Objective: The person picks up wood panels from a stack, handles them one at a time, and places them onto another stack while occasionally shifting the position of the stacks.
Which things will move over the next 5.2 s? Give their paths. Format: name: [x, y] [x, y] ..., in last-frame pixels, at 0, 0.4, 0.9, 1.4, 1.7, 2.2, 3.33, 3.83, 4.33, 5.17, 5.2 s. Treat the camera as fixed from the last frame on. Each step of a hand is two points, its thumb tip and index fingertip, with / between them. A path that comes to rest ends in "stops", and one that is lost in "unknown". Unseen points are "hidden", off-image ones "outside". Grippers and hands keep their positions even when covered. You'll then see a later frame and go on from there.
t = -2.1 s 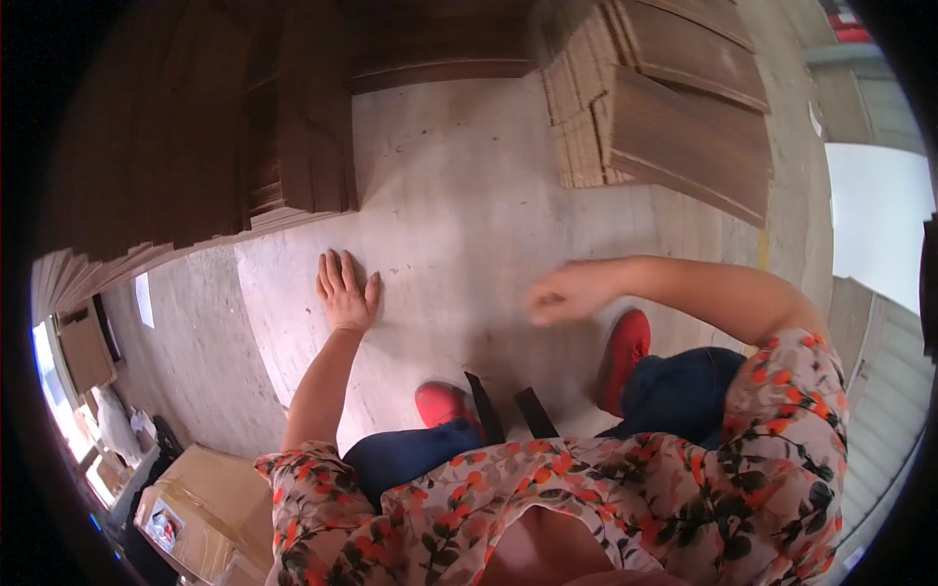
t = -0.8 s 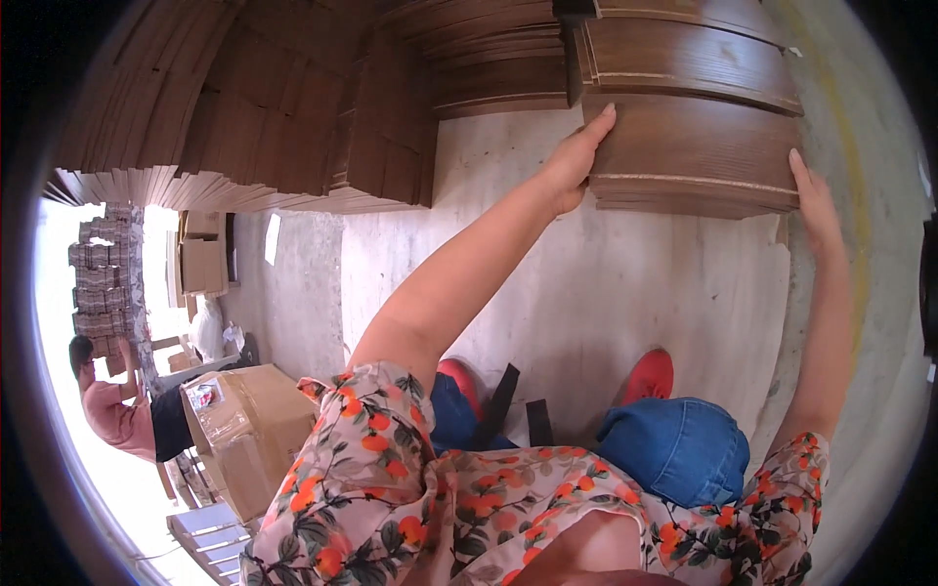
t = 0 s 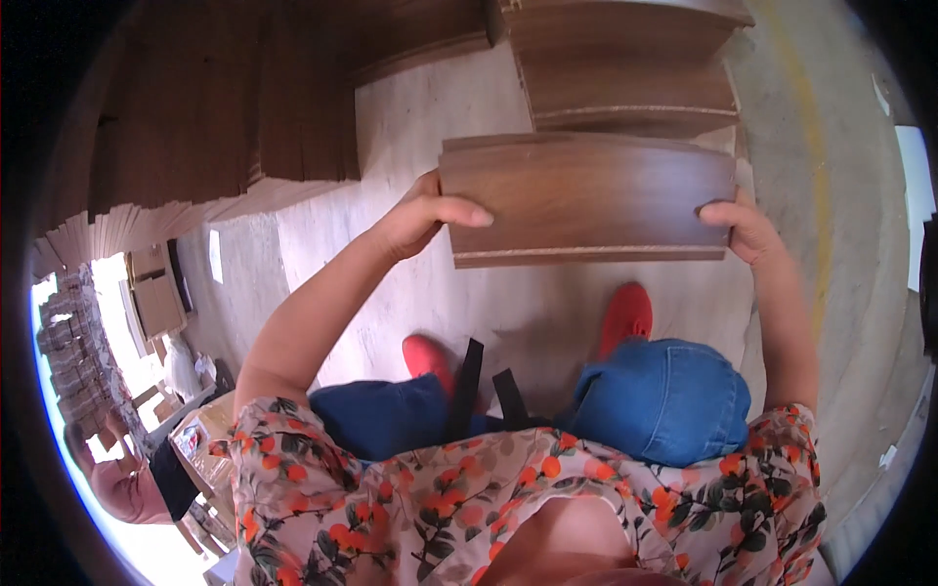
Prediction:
bundle of brown wood panels: [586, 198] [514, 211] [516, 220] [499, 230] [499, 234] [501, 239] [508, 240] [523, 284] [524, 279] [492, 284] [491, 286]
left hand: [485, 217]/[494, 178] [441, 276]/[414, 203] [451, 233]/[415, 200] [434, 228]/[402, 208] [439, 239]/[401, 207] [433, 301]/[401, 254] [497, 212]/[482, 164] [511, 311]/[497, 244] [509, 327]/[502, 250] [474, 336]/[459, 256] [465, 342]/[453, 261]
right hand: [707, 207]/[690, 172] [603, 244]/[613, 165] [594, 245]/[609, 167] [573, 269]/[591, 195] [575, 272]/[590, 197] [574, 279]/[592, 210] [581, 280]/[597, 217] [578, 299]/[599, 232] [573, 290]/[600, 206] [552, 296]/[561, 223] [553, 297]/[561, 225]

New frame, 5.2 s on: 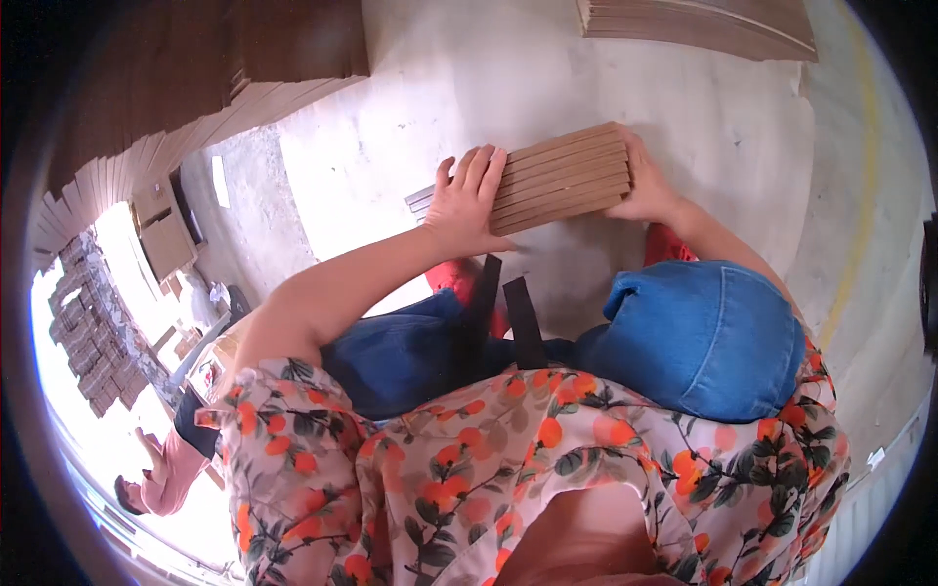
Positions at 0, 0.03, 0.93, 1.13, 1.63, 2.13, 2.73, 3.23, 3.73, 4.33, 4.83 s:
bundle of brown wood panels: [528, 185] [526, 188] [504, 169] [477, 160] [373, 3] outside outside outside outside outside outside
left hand: [505, 244]/[492, 152] [495, 250]/[485, 156] [445, 204]/[444, 154] [412, 170]/[436, 169] [364, 33]/[398, 29] [360, 15]/[383, 8] outside outside outside outside outside
right hand: [597, 205]/[614, 125] [598, 206]/[614, 127] [601, 195]/[600, 142] [575, 129]/[571, 131] outside outside outside outside outside outside outside

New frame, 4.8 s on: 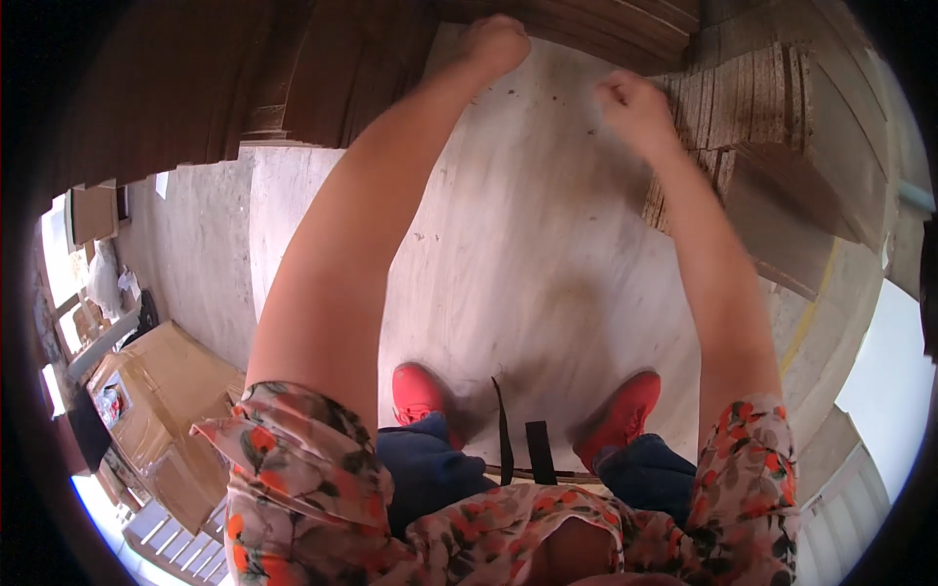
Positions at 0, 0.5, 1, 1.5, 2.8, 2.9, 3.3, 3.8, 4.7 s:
bundle of brown wood panels: [777, 231] [777, 231] [777, 231] [761, 240] [735, 325] [734, 323] [721, 324] [734, 334] [739, 352]
bundle of brown wood panels: [738, 253] [738, 253] [738, 253] [721, 243] [695, 322] [697, 319] [688, 316] [697, 322] [674, 317]
left hand: [515, 31]/[521, 34] [479, 47]/[482, 40] [560, 138]/[552, 111] [690, 156]/[651, 164] [603, 239]/[599, 250] [649, 260]/[616, 251] [655, 282]/[609, 259] [655, 263]/[605, 227] [686, 332]/[663, 267]
right hand: [608, 77]/[614, 71] [603, 72]/[606, 70] [704, 291]/[703, 269] [817, 261]/[786, 245] [802, 298]/[774, 282] [790, 294]/[765, 282] [774, 304]/[755, 289] [784, 320]/[759, 307] [746, 332]/[711, 310]

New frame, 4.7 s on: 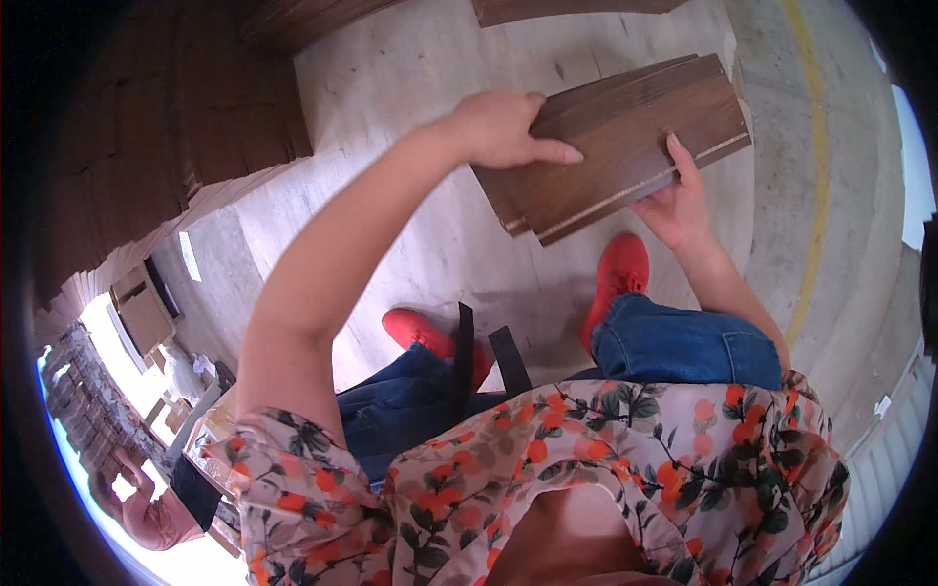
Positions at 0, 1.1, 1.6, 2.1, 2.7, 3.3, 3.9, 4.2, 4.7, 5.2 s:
bundle of brown wood panels: [623, 146] [318, 202] [318, 168] [351, 157] [362, 157] [333, 156] [381, 123] [372, 155] [297, 1] outside
left hand: [572, 162]/[531, 117] [358, 281]/[307, 209] [319, 192]/[295, 138] [351, 173]/[325, 114] [356, 181]/[328, 117] [352, 243]/[290, 164] [394, 217]/[339, 157] [330, 144]/[356, 148] [237, 184]/[297, 144] [285, 201]/[320, 183]
right hand: [670, 135]/[634, 137] [379, 254]/[351, 167] [354, 183]/[347, 120] [376, 161]/[378, 102] [381, 168]/[387, 95] [389, 221]/[383, 110] [393, 212]/[389, 171] [362, 165]/[390, 142] outside outside

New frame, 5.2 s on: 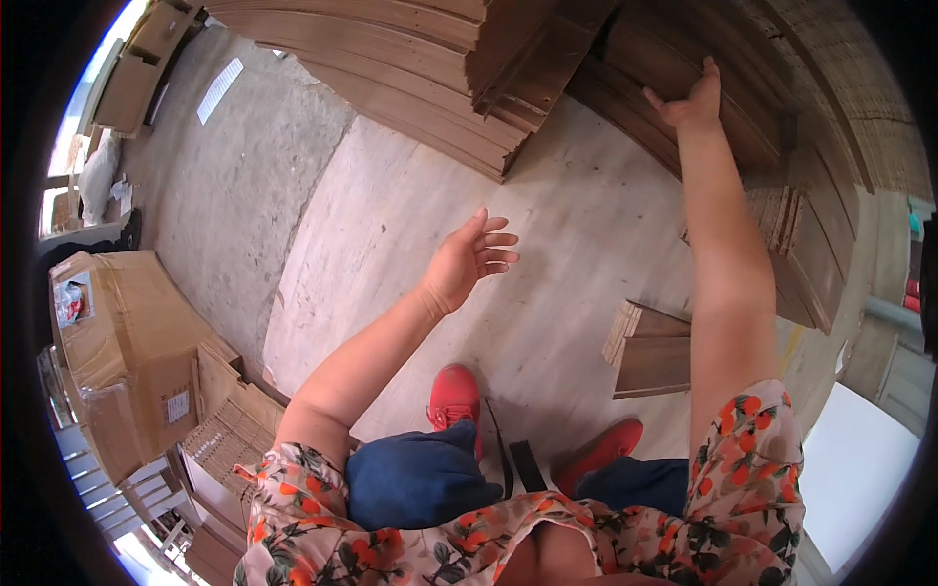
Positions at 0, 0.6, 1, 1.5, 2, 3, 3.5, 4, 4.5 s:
bundle of brown wood panels: [692, 76] [705, 89] [711, 118] stops
bundle of brown wood panels: [667, 359] [667, 359] [667, 359] [672, 359] [655, 370] [704, 350] [691, 339] [679, 336] [681, 341]
left hand: [477, 209]/[507, 225] [510, 217]/[524, 235] [545, 242]/[550, 259] [681, 333]/[658, 292] [647, 376]/[623, 355] [654, 382]/[674, 311] [649, 385]/[671, 311] [657, 362]/[665, 278] [652, 373]/[662, 286]
right hand: [706, 57]/[687, 65] [762, 148]/[743, 158] [760, 154]/[738, 163] [684, 403]/[660, 405] [685, 372]/[659, 361] [681, 392]/[708, 344] [668, 390]/[702, 331] [668, 369]/[695, 310] [662, 380]/[699, 324]

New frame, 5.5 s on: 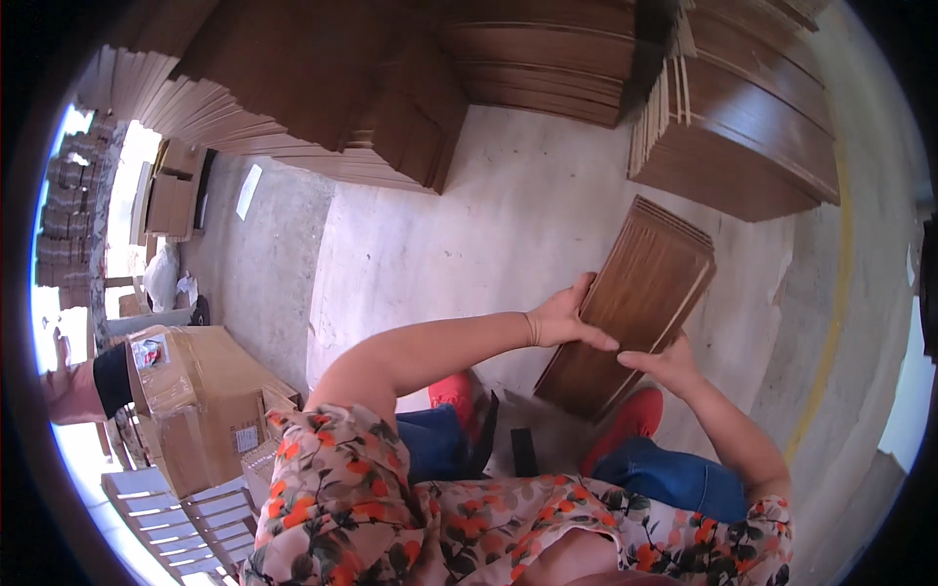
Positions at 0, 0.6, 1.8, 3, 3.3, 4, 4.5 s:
bundle of brown wood panels: [627, 308] [538, 50] [532, 24] stops
bundle of brown wood panels: [759, 125] [759, 125] [759, 125] [750, 167] [752, 191] [747, 237] [695, 285]
left hand: [607, 347]/[604, 277] [342, 112]/[403, 114] [495, 187]/[510, 188] [697, 125]/[686, 139] [706, 176]/[664, 171] [700, 207]/[689, 229] [675, 255]/[659, 239]
right hand: [626, 356]/[634, 313] [562, 26]/[562, 47] [526, 201]/[539, 178] [843, 189]/[821, 181] [827, 220]/[791, 216] [815, 236]/[786, 218] [746, 293]/[725, 246]

